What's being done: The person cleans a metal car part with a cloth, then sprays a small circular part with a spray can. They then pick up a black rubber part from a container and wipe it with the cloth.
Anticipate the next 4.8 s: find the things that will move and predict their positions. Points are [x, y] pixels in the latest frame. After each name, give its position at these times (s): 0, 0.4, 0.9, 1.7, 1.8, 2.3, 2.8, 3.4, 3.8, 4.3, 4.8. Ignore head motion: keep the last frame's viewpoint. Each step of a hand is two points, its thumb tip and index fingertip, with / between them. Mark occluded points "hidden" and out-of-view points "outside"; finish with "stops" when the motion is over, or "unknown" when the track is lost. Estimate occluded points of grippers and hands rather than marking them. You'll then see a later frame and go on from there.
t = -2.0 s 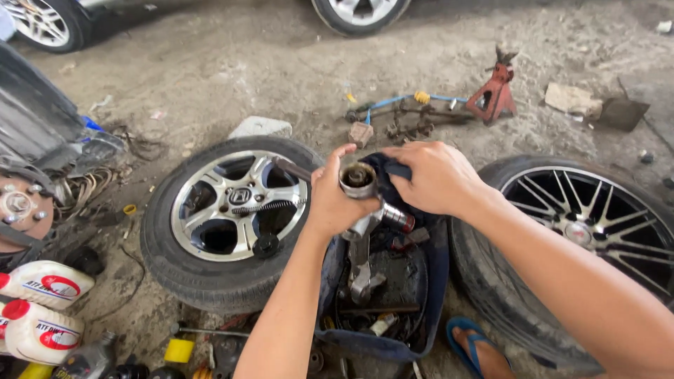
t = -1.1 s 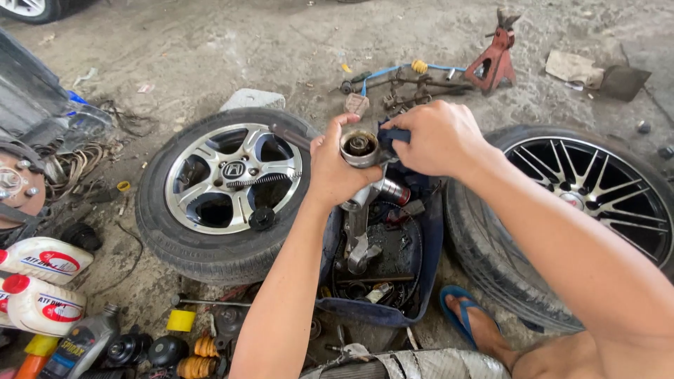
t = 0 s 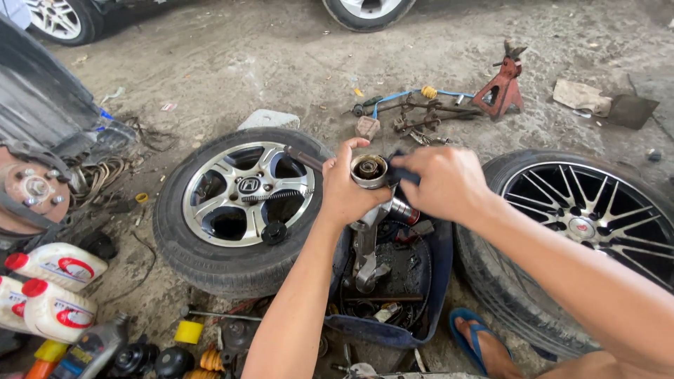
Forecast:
silver metal steering rack housing: [368, 213] [372, 213] [385, 220] [342, 241] [341, 241] [399, 215] [429, 182] [391, 95] [413, 107] [415, 138] [416, 157]
dark blue cloth: [401, 172] [406, 161] [422, 169] [389, 240] [371, 257] [403, 223] [443, 179] [451, 138] [454, 122] [448, 147] [432, 159]
left hand: [392, 194]/[367, 147] [397, 192]/[374, 147] [416, 198]/[392, 144] [346, 202]/[309, 173] [345, 205]/[306, 179] [417, 210]/[392, 175] [455, 156]/[410, 141] [372, 50]/[336, 52] [394, 83]/[370, 79] [391, 116]/[370, 118] [368, 144]/[352, 149]
right hand: [404, 182]/[397, 170] [408, 166]/[403, 157] [422, 178]/[414, 167] [408, 247]/[385, 223] [373, 270]/[353, 233] [365, 234]/[381, 237] [399, 207]/[424, 216] [384, 125]/[401, 117] [416, 134]/[420, 118] [415, 159]/[419, 150] [405, 173]/[405, 164]

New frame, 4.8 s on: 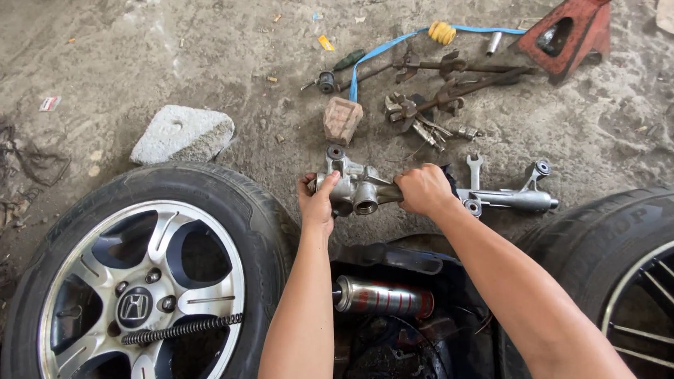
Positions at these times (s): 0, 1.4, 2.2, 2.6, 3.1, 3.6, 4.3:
silver metal steering rack housing: [421, 194] [422, 189] [436, 177] stops
dark blue cloth: [449, 179] [427, 186] [520, 264] [549, 319] [499, 296] [499, 302] [468, 311]
wooden-handled paintbrush: [341, 359] [341, 359] [341, 359] [342, 348] [343, 339] [346, 333] [375, 337]
left hand: [339, 172]/[316, 177] [330, 221]/[313, 207] [335, 307]/[343, 318] [343, 374]/[333, 348] outside outside/[338, 376] [370, 374]/outside
right hand: [404, 204]/[405, 186] [412, 200]/[417, 170] [508, 234]/[503, 212] [495, 307]/[510, 252] [502, 291]/[484, 260] [489, 292]/[468, 265] [470, 303]/[428, 260]

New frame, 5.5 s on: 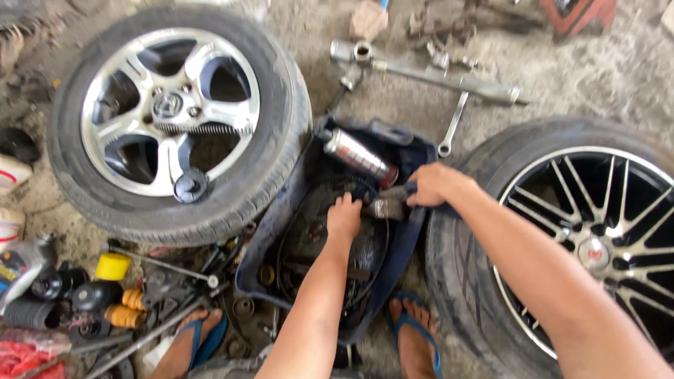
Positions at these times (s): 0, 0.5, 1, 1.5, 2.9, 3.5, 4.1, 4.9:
dark blue cloth: [417, 200] [423, 200] [450, 159] [439, 171] [460, 152] [428, 155] [441, 278] [411, 314]
red and silver spray can: [359, 157] [359, 157] [366, 168] [361, 162] [442, 125] [387, 94] [320, 114] [384, 146]
wooden-handled paintbrush: [388, 206] [383, 144] [442, 121] [409, 128] stops
left hand: [356, 213]/[357, 207] [389, 170]/[384, 173] [367, 173]/[362, 180] [359, 152]/[329, 157] [355, 148]/[352, 145] [389, 146]/[366, 120] [359, 145]/[335, 131] [386, 184]/[379, 141]
right hand: [406, 200]/[411, 188] [376, 192]/[400, 187] [444, 118]/[455, 130] [427, 150]/[439, 143] [415, 141]/[447, 111] [398, 112]/[420, 97] [415, 274]/[414, 257] [377, 152]/[402, 107]

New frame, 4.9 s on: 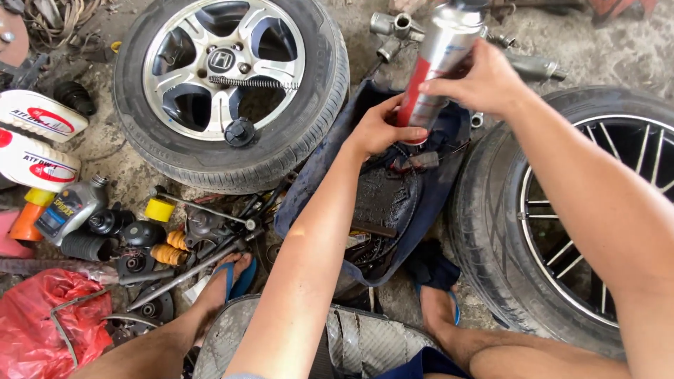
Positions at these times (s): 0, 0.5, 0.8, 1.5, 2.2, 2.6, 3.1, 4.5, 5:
red and silver spray can: [439, 68] [484, 91] [445, 105] [433, 133] [441, 156] [440, 154] [446, 165] [451, 160] [454, 155]
flat rusty metal file: [372, 227] [369, 229] [369, 228] [333, 155] [302, 186] [250, 208] stops
left hand: [424, 133]/[418, 96] [347, 226]/[349, 218] [352, 231]/[351, 219] [335, 166]/[334, 157] [273, 205]/[280, 207] [323, 204]/[311, 197] [330, 226]/[336, 225] [383, 214]/[371, 215] [353, 224]/[355, 222]
right hand: [423, 92]/[448, 54] [466, 109]/[491, 79] [430, 127]/[454, 83] [416, 142]/[457, 69] [424, 175]/[452, 105] [426, 175]/[451, 102] [431, 184]/[452, 120] [436, 177]/[464, 107] [438, 171]/[468, 102]

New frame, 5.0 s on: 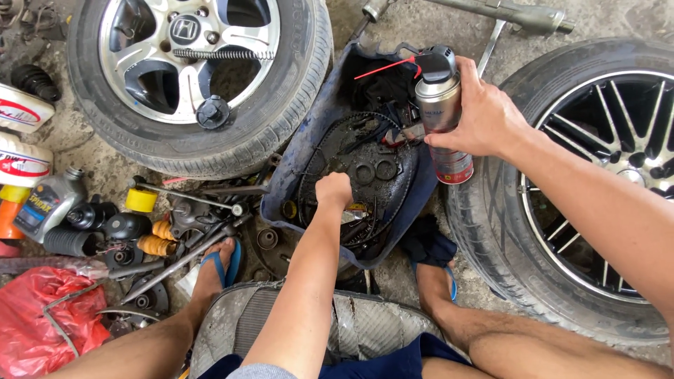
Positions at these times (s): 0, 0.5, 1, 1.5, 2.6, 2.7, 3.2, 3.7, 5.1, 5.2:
red and silver spray can: [443, 121] [447, 112] [450, 108] [453, 105] [491, 23] [480, 16] [311, 42] [232, 29] outside outside
black rubber seal ring: [385, 169] [385, 169] [384, 162] [386, 163] outside outside outside outside outside outside
black rubber seal ring: [363, 174] [362, 170] hidden hidden outside outside outside outside outside outside
left hand: [342, 198]/[344, 197] [354, 184]/[356, 188] [382, 173]/[380, 172] [379, 179]/[377, 179] outside outside outside outside outside outside
right hand: [425, 140]/[458, 59] [431, 132]/[466, 52] [432, 125]/[465, 55] [434, 124]/[470, 52] [460, 8]/outside outside [265, 12]/outside [204, 8]/outside outside outside

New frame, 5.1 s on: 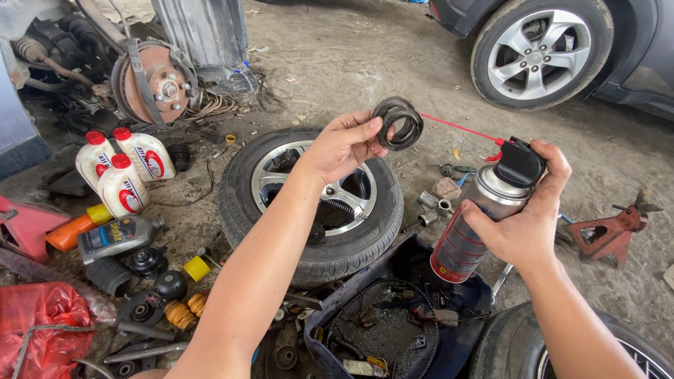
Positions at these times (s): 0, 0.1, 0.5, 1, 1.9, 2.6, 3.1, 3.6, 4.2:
red and silver spray can: [481, 216] [482, 217] [473, 222] [471, 226] [503, 230] [499, 248] [539, 231] [512, 257] [509, 258]
black rubber seal ring: [401, 127] [400, 123] [390, 107] [389, 110] [403, 133] [416, 192] [442, 217] [446, 243] [461, 235]
black rubber seal ring: [391, 118] [389, 112] [375, 105] [373, 107] [385, 129] [403, 181] [433, 216] [439, 245] [439, 250]
left hand: [380, 123]/[393, 126] [378, 118]/[389, 124] [379, 110]/[385, 113] [382, 116]/[383, 117] [393, 144]/[398, 138] [413, 186]/[414, 196] [440, 221]/[437, 220] [444, 247]/[445, 238] [405, 271]/[404, 267]
right hand: [470, 203]/[534, 148] [470, 204]/[532, 150] [461, 212]/[524, 155] [465, 205]/[519, 140] [492, 207]/[543, 143] [483, 225]/[507, 173] [526, 220]/[561, 215] [499, 250]/[518, 246] [509, 250]/[529, 247]

